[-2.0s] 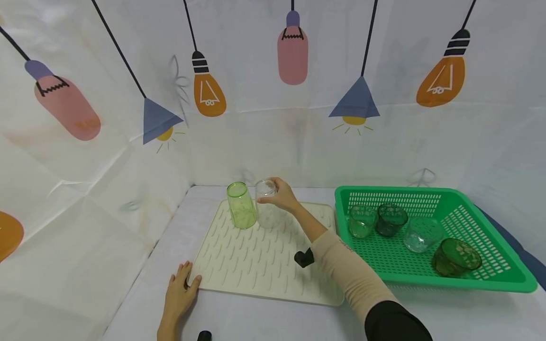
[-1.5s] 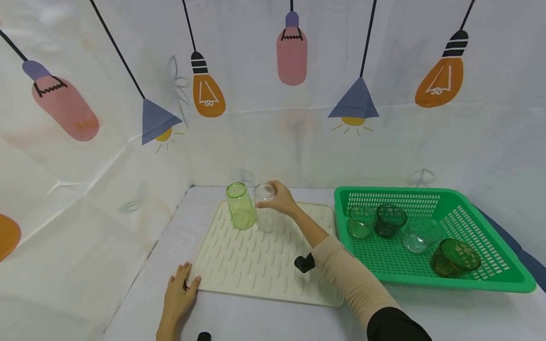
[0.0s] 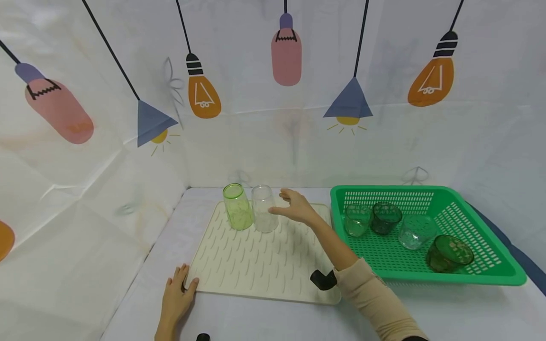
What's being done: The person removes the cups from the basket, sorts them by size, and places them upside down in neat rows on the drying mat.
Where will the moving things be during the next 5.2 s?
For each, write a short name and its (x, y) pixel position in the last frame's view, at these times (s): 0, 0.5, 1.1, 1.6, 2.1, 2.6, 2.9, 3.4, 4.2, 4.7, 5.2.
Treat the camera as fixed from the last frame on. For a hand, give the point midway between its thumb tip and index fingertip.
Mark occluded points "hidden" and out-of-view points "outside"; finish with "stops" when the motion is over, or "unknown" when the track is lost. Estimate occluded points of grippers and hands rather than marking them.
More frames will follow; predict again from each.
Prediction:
amber glass: (449, 255) (449, 255) (449, 255) (449, 255) (449, 255) (449, 255) (448, 253) (446, 253) (444, 242) (424, 238) (397, 237)
right hand: (276, 200) (296, 210) (337, 220) (381, 234) (430, 236) (452, 240) (455, 242) (453, 252) (456, 236) (432, 231) (404, 233)

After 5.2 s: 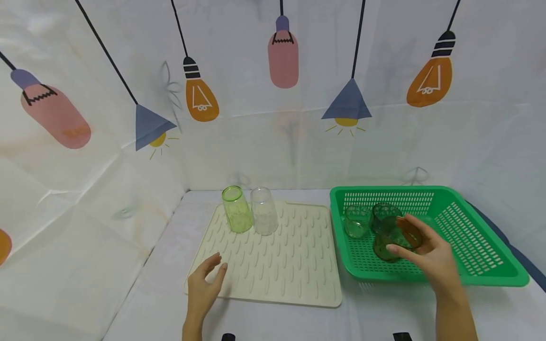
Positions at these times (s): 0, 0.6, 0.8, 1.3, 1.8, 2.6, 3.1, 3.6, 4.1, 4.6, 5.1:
amber glass: (397, 239) (377, 239) (370, 241) (351, 244) (334, 247) (319, 250) (316, 251) (310, 250) (307, 248) (305, 248) (299, 252)
left hand: (221, 263) (261, 254) (274, 253) (294, 251) (305, 249) (311, 249) (309, 249) (311, 248) (311, 246) (310, 248) (304, 251)
right hand: (404, 234) (382, 236) (374, 238) (354, 240) (335, 243) (320, 247) (323, 249) (318, 249) (315, 249) (312, 251) (315, 255)

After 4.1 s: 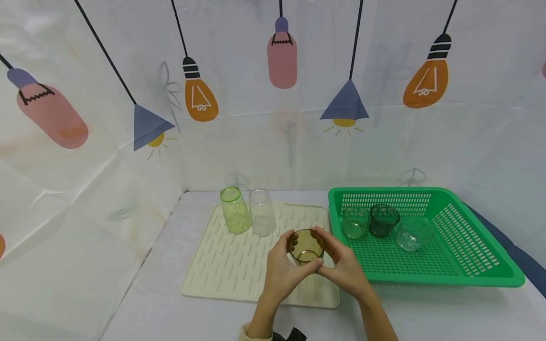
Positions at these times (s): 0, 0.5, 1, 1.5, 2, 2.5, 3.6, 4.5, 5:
left hand: (309, 247) (308, 248) (303, 251) (291, 249) (287, 247) (281, 244) (287, 244) (224, 268) (191, 275)

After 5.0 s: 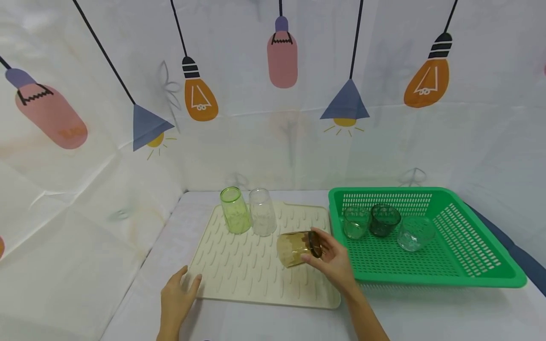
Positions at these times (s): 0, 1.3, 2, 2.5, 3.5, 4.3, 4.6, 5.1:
amber glass: (299, 248) (262, 248) (241, 248) (233, 249) (227, 250) stops
right hand: (309, 245) (266, 244) (243, 244) (232, 245) (224, 247) (254, 247) (268, 247) (303, 237)

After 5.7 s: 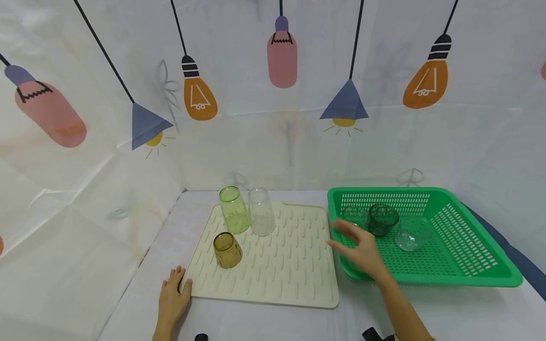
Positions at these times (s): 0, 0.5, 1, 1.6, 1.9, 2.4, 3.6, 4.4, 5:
short clear glass: (413, 234) (413, 234) (413, 234) (413, 234) (413, 234) (413, 234) (402, 242) (376, 241) (359, 247)
right hand: (336, 235) (366, 228) (384, 215) (393, 214) (396, 212) (402, 221) (405, 237) (381, 234) (364, 241)

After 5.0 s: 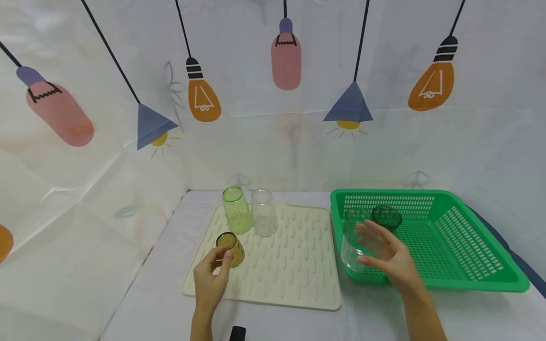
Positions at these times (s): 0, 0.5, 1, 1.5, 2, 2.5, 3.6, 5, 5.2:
short clear glass: (360, 248) (340, 249) (325, 249) (314, 250) (307, 250) (299, 250) (289, 252) (300, 246) (302, 245)
left hand: (229, 253) (282, 249) (303, 250) (308, 249) (306, 251) (304, 250) (282, 251) (285, 255) (274, 259)
right hand: (366, 243) (342, 246) (326, 248) (316, 246) (312, 251) (304, 253) (310, 258) (309, 247) (312, 245)

